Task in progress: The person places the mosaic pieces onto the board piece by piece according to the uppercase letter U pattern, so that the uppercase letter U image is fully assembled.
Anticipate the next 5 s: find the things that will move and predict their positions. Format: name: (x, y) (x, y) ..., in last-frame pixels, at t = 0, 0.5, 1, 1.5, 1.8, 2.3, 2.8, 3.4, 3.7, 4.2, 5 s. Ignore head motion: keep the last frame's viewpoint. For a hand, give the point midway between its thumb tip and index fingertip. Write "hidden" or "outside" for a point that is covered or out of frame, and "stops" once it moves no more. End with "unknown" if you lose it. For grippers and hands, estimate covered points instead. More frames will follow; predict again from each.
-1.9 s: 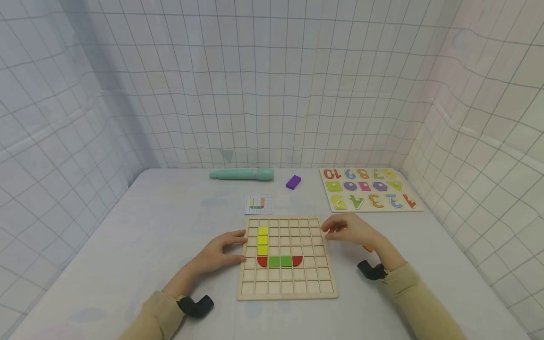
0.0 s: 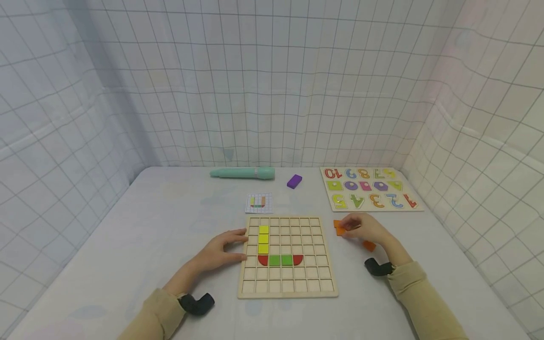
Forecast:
orange square mosaic tile: (340, 231) (340, 231) (339, 232) (340, 234) (339, 235) (337, 235) (322, 234) (301, 246) stops
right hand: (332, 231) (333, 230) (333, 232) (332, 234) (332, 235) (330, 234) (314, 234) (293, 246) stops

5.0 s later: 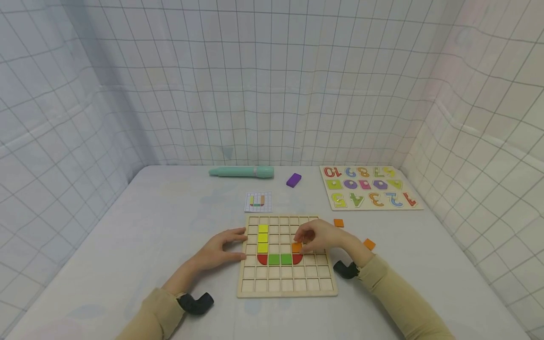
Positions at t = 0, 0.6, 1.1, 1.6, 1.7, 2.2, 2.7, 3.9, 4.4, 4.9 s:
orange square mosaic tile: (338, 223) (338, 223) (338, 223) (338, 223) (338, 223) (338, 223) (339, 223) (338, 224) (335, 226) (323, 225)
right hand: (289, 246) (302, 234) (317, 225) (323, 222) (324, 222) (327, 222) (329, 223) (329, 225) (327, 225) (314, 224)

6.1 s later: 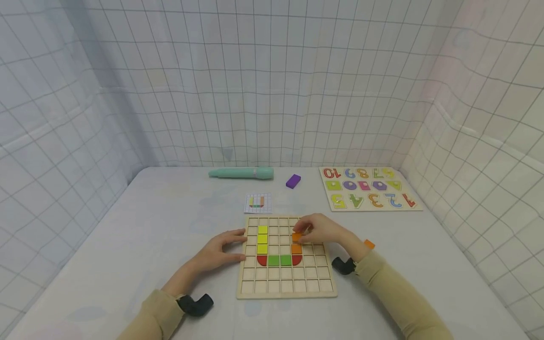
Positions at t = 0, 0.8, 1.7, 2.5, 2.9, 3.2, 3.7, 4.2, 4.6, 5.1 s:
right hand: (287, 237) (286, 238) (303, 226) (342, 222) (349, 229) (351, 233) (352, 237) (353, 239) (355, 241) (356, 243)

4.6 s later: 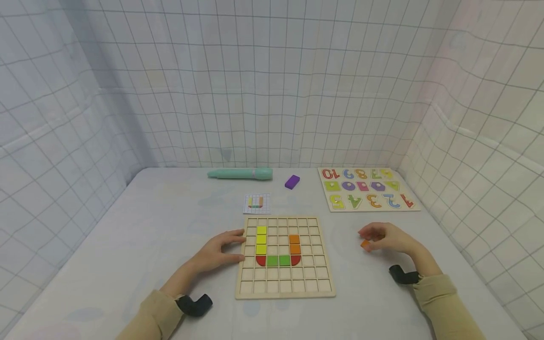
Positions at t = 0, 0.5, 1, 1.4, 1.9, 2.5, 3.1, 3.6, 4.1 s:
orange square mosaic tile: (366, 245) (366, 245) (365, 242) (363, 239) (345, 229) (306, 222) (295, 228) (294, 230) hidden
right hand: (353, 241) (355, 243) (356, 242) (355, 240) (336, 231) (298, 222) (286, 227) (285, 229) unknown

